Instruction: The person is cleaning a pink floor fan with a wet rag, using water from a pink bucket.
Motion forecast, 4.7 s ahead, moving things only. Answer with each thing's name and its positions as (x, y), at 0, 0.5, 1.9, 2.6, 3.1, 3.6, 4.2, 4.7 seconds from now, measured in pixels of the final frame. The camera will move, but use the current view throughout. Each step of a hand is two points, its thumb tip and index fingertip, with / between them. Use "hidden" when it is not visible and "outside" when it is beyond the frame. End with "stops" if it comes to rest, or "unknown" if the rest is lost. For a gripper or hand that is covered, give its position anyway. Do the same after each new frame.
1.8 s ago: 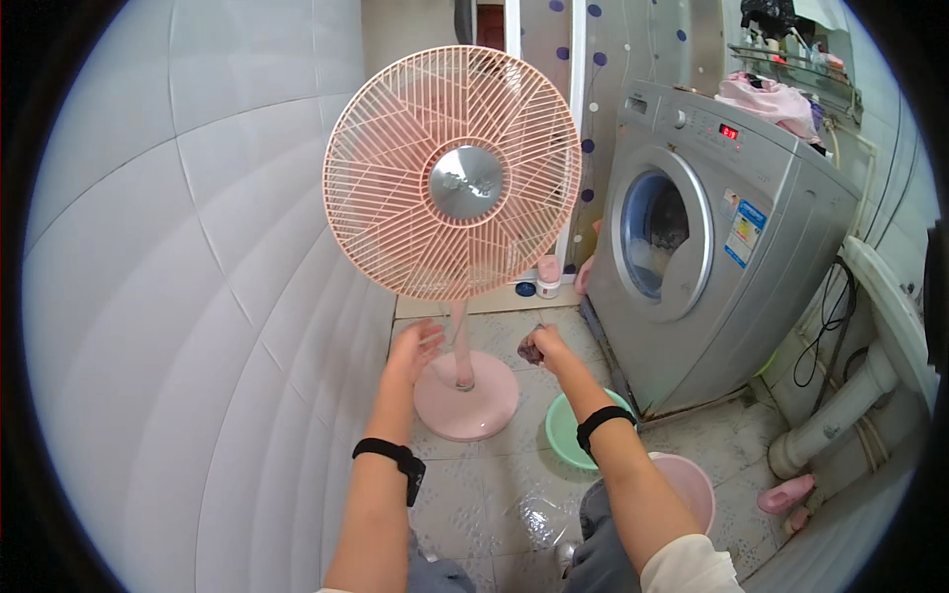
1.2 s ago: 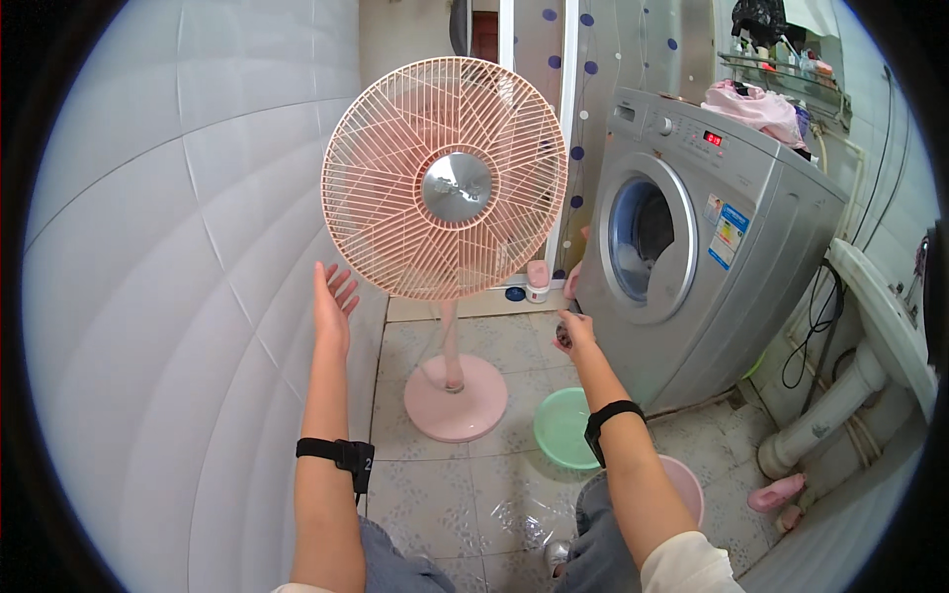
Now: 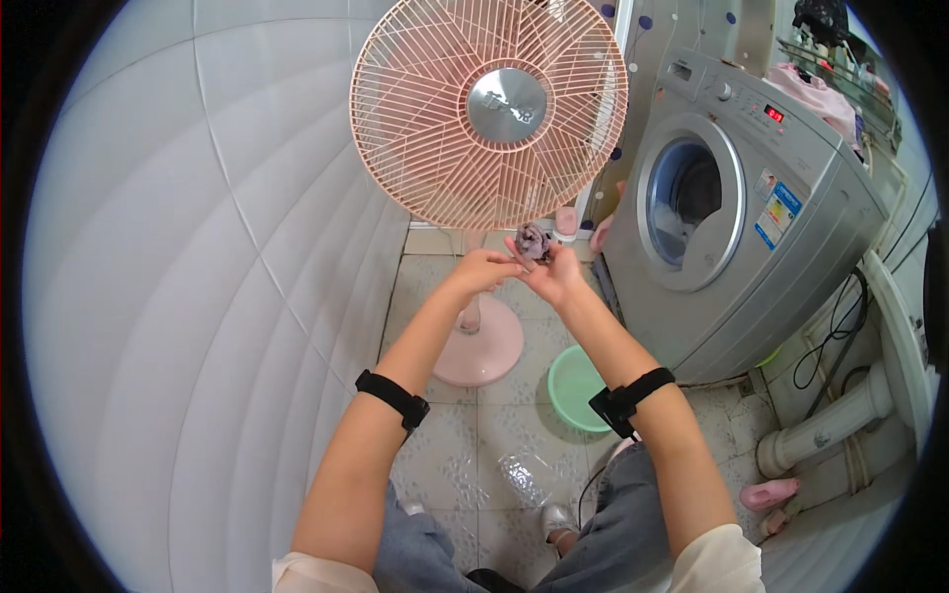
gray-purple rag: (534, 245) (531, 245) (534, 267) (545, 276) (545, 291) (577, 349) (559, 346) (523, 331)
left hand: (521, 267)/(517, 269) (521, 271)/(517, 268) (507, 263)/(506, 268) (500, 255)/(502, 261) (479, 245)/(483, 253) (468, 263)/(465, 266) (470, 286)/(468, 288) (478, 284)/(482, 289)
right hand: (546, 241)/(526, 233) (547, 242)/(526, 232) (548, 245)/(545, 254) (554, 251)/(537, 253) (555, 249)/(552, 269) (557, 328)/(564, 323) (546, 335)/(540, 328) (494, 301)/(493, 293)

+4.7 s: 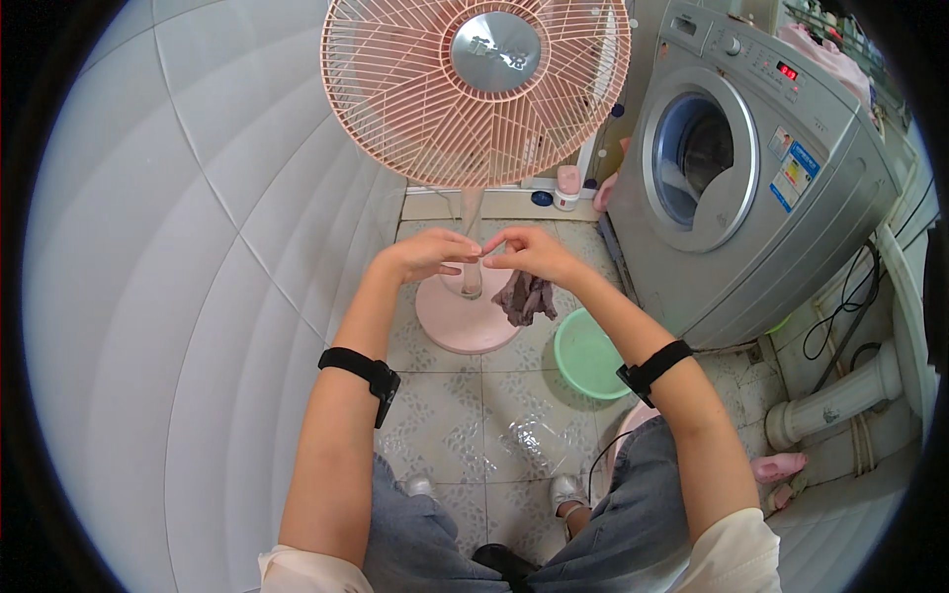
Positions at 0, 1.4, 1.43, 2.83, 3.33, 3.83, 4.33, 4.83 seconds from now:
gray-purple rag: (525, 296) (531, 292) (531, 292) (524, 305) (535, 305) (545, 310) (557, 310) (531, 381)
left hand: (475, 247)/(480, 252) (461, 230)/(467, 236) (460, 232)/(466, 238) (476, 264)/(480, 272) (461, 258)/(464, 265) (448, 267)/(447, 276) (442, 270)/(438, 275) (451, 364)/(442, 365)
right hand: (493, 265)/(492, 255) (504, 250)/(504, 251) (507, 249)/(506, 249) (494, 279)/(496, 271) (506, 276)/(511, 271) (517, 286)/(519, 280) (531, 287)/(533, 281) (514, 363)/(515, 361)

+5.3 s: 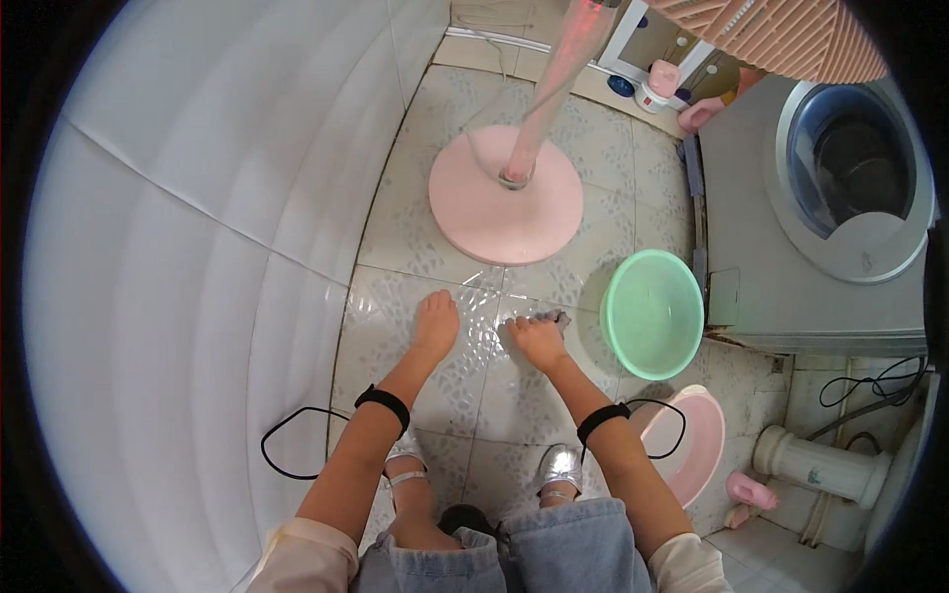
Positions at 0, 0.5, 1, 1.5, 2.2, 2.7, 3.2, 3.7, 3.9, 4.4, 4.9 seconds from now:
gray-purple rag: (552, 320) (561, 323) (562, 346) (590, 196) (734, 130) (598, 178) (599, 150) (885, 116) hidden hidden hidden
pink floor fan: (549, 96) (549, 96) (549, 96) (549, 96) (549, 96) (549, 96) (549, 96) (549, 96) (549, 96) outside outside
left hand: (449, 315)/(450, 307) (452, 324)/(446, 300) (470, 274)/(464, 249) (619, 163)/(628, 127) (554, 116)/(548, 118) (592, 146)/(583, 130) (557, 100)/(557, 101) (462, 58)/(453, 66) (562, 60)/(507, 21) outside outside
right hand: (524, 336)/(520, 328) (544, 342)/(546, 320) (559, 327)/(556, 313) (620, 173)/(632, 152) (780, 113)/(777, 108) (642, 150)/(626, 110) (620, 152)/(615, 136) (875, 119)/(888, 118) unknown

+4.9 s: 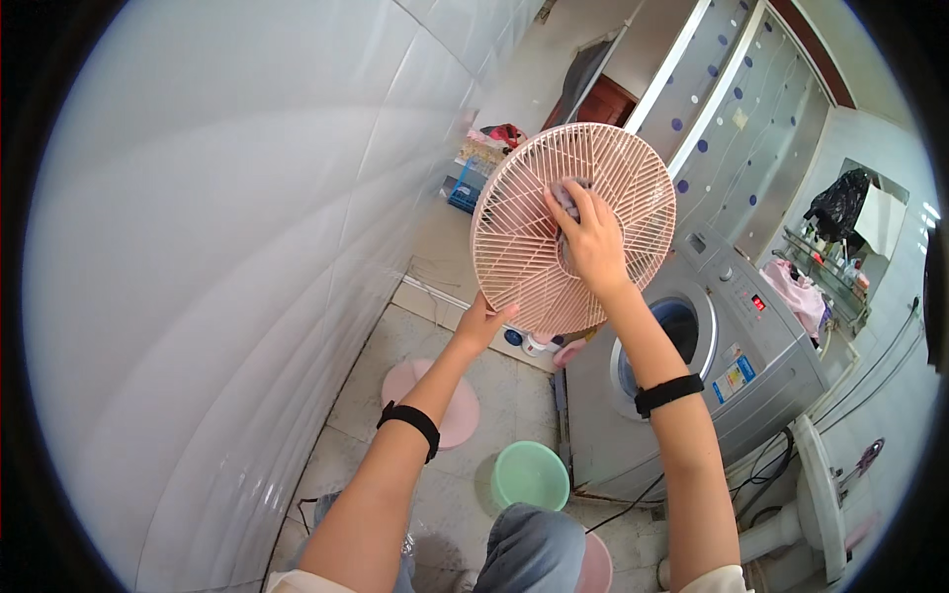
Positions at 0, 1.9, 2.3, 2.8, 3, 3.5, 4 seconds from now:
gray-purple rag: (565, 199) (536, 208) (563, 243) (565, 238) (575, 261) (539, 315) (547, 311)
left hand: (516, 307)/(500, 285) (507, 306)/(498, 286) (509, 312)/(497, 291) (508, 307)/(497, 290) (515, 320)/(498, 311) (594, 433)/(590, 401) (606, 409)/(604, 382)
right hand: (572, 228)/(555, 194) (535, 219)/(530, 206) (560, 249)/(556, 228) (564, 253)/(558, 233) (568, 280)/(567, 263) (540, 320)/(541, 305) (539, 314)/(546, 304)

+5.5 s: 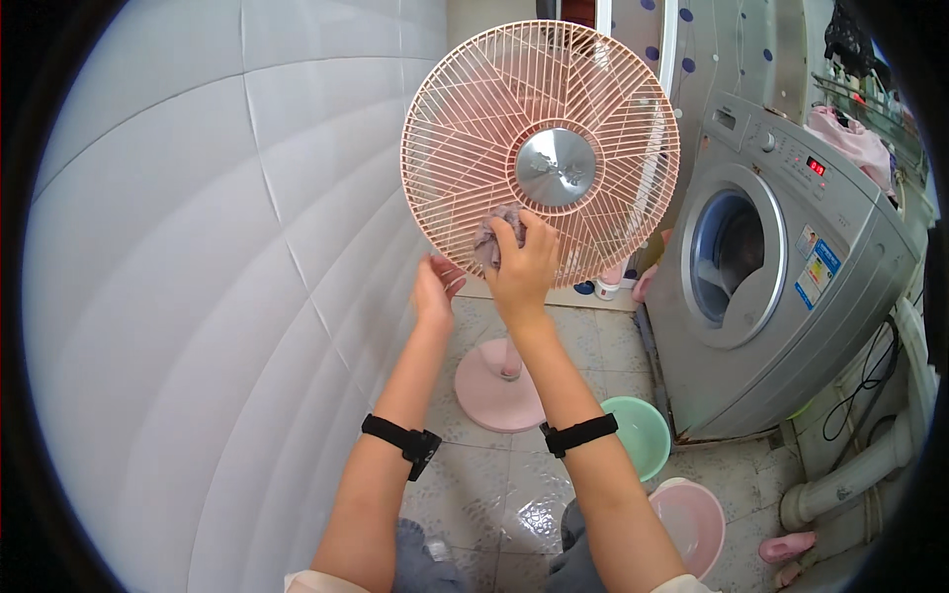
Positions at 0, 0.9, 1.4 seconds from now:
gray-purple rag: (498, 236) (545, 226) (526, 219)
left hand: (426, 256)/(449, 258) (455, 241)/(460, 252) (457, 243)/(460, 253)
right hand: (496, 249)/(498, 221) (536, 242)/(540, 211) (508, 233)/(510, 209)

